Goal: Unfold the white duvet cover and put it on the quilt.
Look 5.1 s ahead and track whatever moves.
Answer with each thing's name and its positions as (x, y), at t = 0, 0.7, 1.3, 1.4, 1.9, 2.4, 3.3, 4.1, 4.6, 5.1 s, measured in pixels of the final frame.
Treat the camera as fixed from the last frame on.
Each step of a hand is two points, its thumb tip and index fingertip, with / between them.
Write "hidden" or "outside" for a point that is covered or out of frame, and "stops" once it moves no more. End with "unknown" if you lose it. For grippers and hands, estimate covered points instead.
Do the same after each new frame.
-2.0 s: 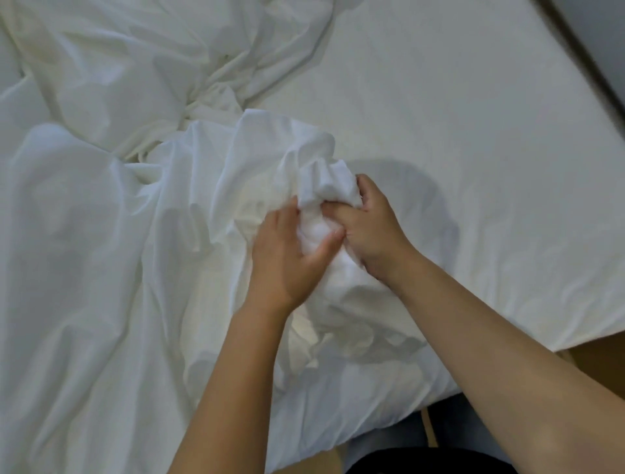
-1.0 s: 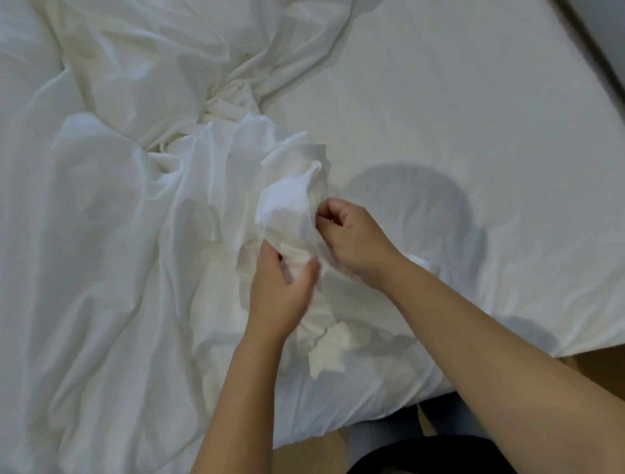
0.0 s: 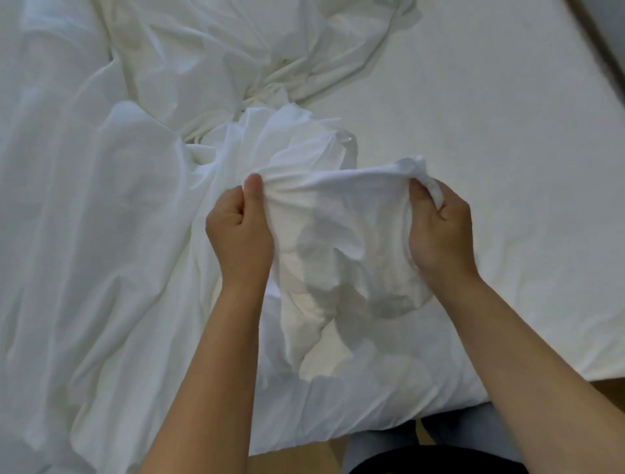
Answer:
white duvet cover: (190, 205) (215, 173) (209, 154) (209, 152) (211, 136) (196, 144) (180, 148) (198, 157) (211, 161) (207, 135)
left hand: (251, 173)/(247, 220) (307, 103)/(303, 114) (349, 163)/(353, 176) (343, 145)/(341, 162) (374, 148)/(348, 134) (257, 150)/(263, 167) (251, 168)/(251, 164) (342, 183)/(354, 185) (323, 181)/(310, 200) (234, 151)/(230, 166)
right hand: (413, 173)/(403, 208) (387, 159)/(388, 172) (394, 155)/(397, 183) (401, 151)/(410, 179) (386, 134)/(386, 166) (341, 155)/(341, 154) (325, 131)/(318, 130) (325, 189)/(330, 180) (369, 200)/(360, 206) (392, 208)/(383, 218)

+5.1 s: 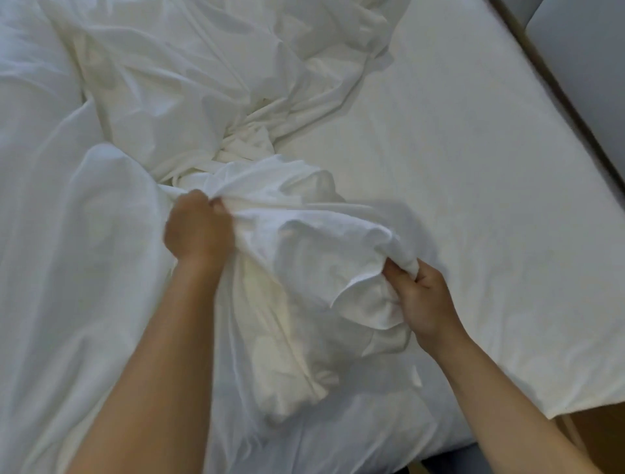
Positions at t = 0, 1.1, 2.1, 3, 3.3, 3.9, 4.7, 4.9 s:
white duvet cover: (186, 186) (177, 232) (175, 240) (172, 259) (182, 259) (312, 275) (492, 323) (490, 318)
left hand: (214, 196)/(210, 210) (354, 264)/(346, 268) (316, 286)/(310, 293) (344, 330)/(323, 336) (323, 316)/(321, 312) (455, 243)/(462, 275) outside/(612, 353) (591, 329)/(577, 355)
right hand: (378, 254)/(370, 265) (346, 228)/(317, 249) (376, 248)/(387, 267) (328, 252)/(337, 282) (333, 298)/(333, 291) (585, 255)/(575, 253) outside outside

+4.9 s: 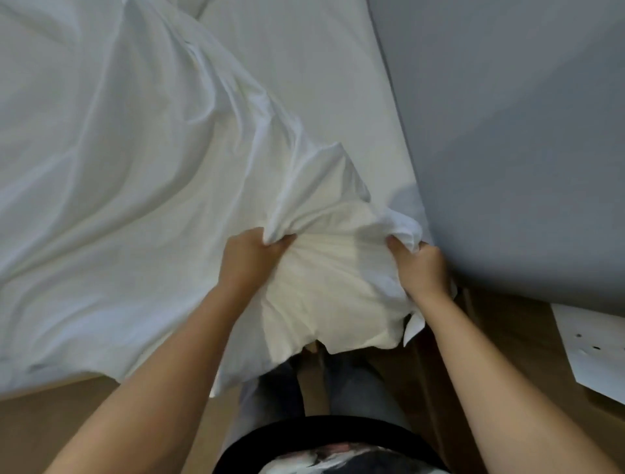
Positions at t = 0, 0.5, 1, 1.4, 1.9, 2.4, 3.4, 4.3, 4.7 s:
white duvet cover: (190, 210) (187, 219) (181, 221) (141, 192) (79, 121) (15, 77) outside outside outside
left hand: (294, 233)/(281, 254) (294, 229)/(281, 240) (223, 260)/(193, 261) (234, 148)/(196, 123) (49, 56)/(49, 80) outside/(110, 35) outside (49, 52)/(69, 79) (79, 70)/(105, 96)
right hand: (388, 231)/(395, 257) (381, 237)/(389, 260) (375, 236)/(393, 247) (286, 151)/(303, 140) (184, 64)/(220, 72) outside/(74, 11) outside (76, 42)/(87, 43) (97, 77)/(85, 87)

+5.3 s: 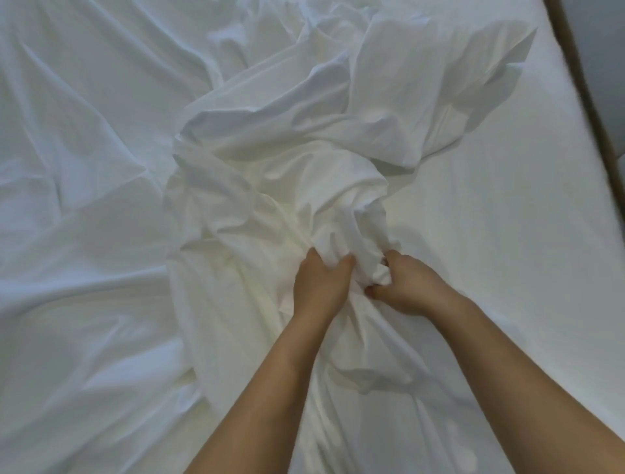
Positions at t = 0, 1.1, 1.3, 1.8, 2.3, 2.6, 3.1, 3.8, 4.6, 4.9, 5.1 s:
white duvet cover: (254, 225) (444, 280) (484, 297) (465, 307) (458, 302) (442, 252) (455, 210) (413, 180) (444, 162) (454, 135) (410, 170)
left hand: (347, 247)/(333, 241) (558, 362)/(510, 331) outside/(609, 386) (575, 387)/(548, 364) (518, 358)/(505, 370) (479, 266)/(502, 221) (443, 203)/(412, 206) (451, 132)/(439, 130) (517, 129)/(483, 59) (567, 121)/(541, 65) (462, 190)/(456, 157)
right hand: (363, 286)/(381, 256) outside outside outside outside (559, 283)/(568, 228) (507, 200)/(503, 212) (497, 150)/(521, 136) (609, 78)/(605, 71) outside (527, 169)/(565, 172)

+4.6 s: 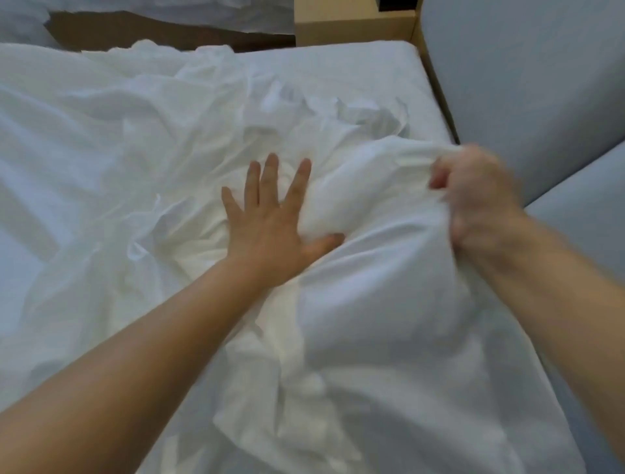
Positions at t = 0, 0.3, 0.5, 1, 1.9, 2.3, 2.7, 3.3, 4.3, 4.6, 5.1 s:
white duvet cover: (264, 279) (296, 231) (283, 254) (289, 289) (101, 465) outside outside outside outside outside outside
left hand: (345, 232)/(302, 154) (417, 207)/(380, 150) (352, 266)/(340, 231) (413, 332)/(387, 284) outside outside outside outside outside outside outside
right hand: (419, 180)/(414, 173) (522, 173)/(525, 166) (398, 251)/(446, 244) (461, 271)/(469, 281) outside outside outside outside outside outside outside

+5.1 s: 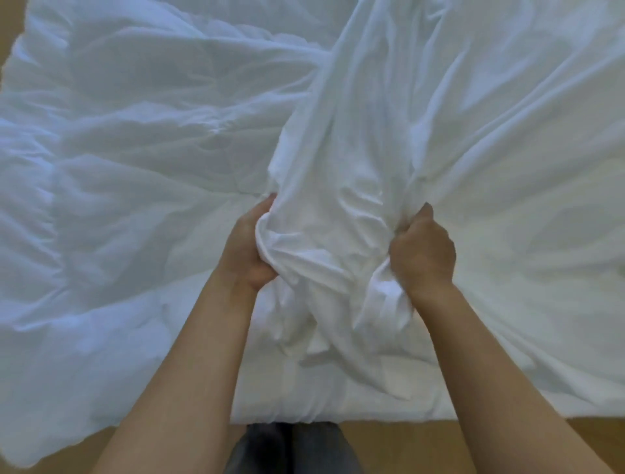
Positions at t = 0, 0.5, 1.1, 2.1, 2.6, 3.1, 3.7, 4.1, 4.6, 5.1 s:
white duvet cover: (449, 205) (447, 215) (462, 217) (438, 230) (385, 241) (381, 237) (317, 173) (209, 162) (209, 162) hidden
left hand: (288, 197)/(311, 191) (304, 216)/(337, 211) (370, 257)/(380, 256) (314, 282)/(334, 283) (219, 312)/(233, 307) (182, 334)/(200, 340) (48, 164)/(54, 158) outside outside outside
right hand: (411, 226)/(414, 218) (353, 286)/(375, 237) (364, 252)/(340, 259) (295, 281)/(317, 261) (237, 322)/(253, 285) (206, 244)/(208, 215) (59, 245)/(40, 239) outside outside outside

